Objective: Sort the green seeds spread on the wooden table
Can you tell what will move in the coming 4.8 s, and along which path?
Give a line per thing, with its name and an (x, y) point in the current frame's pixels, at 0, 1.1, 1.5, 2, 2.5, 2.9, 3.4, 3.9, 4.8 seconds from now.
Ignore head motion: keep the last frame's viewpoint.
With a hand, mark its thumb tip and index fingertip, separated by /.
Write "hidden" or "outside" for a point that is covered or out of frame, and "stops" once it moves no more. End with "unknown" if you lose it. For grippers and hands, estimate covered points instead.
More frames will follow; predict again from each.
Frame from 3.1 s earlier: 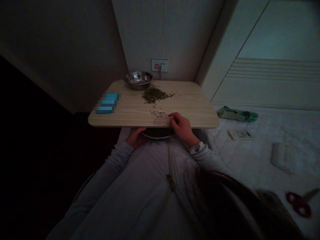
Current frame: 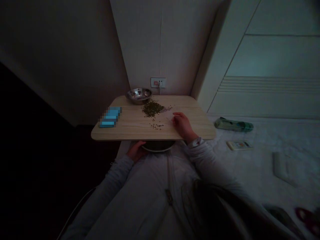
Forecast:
clear plastic scraper card: (167, 115) (162, 124) stops
right hand: (175, 117)/(173, 115) (170, 122)/(167, 121) stops

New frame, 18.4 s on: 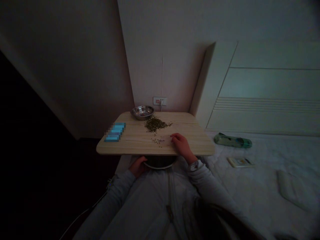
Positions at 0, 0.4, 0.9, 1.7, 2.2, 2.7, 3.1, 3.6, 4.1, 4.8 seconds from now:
clear plastic scraper card: (166, 140) (164, 142) (164, 143) (166, 141) (163, 145) (162, 147) (163, 143) stops
right hand: (174, 138)/(170, 137) (173, 140)/(169, 139) (173, 140)/(170, 140) (174, 138)/(171, 139) (171, 141)/(168, 141) (171, 144)/(167, 144) (172, 142)/(168, 141) stops

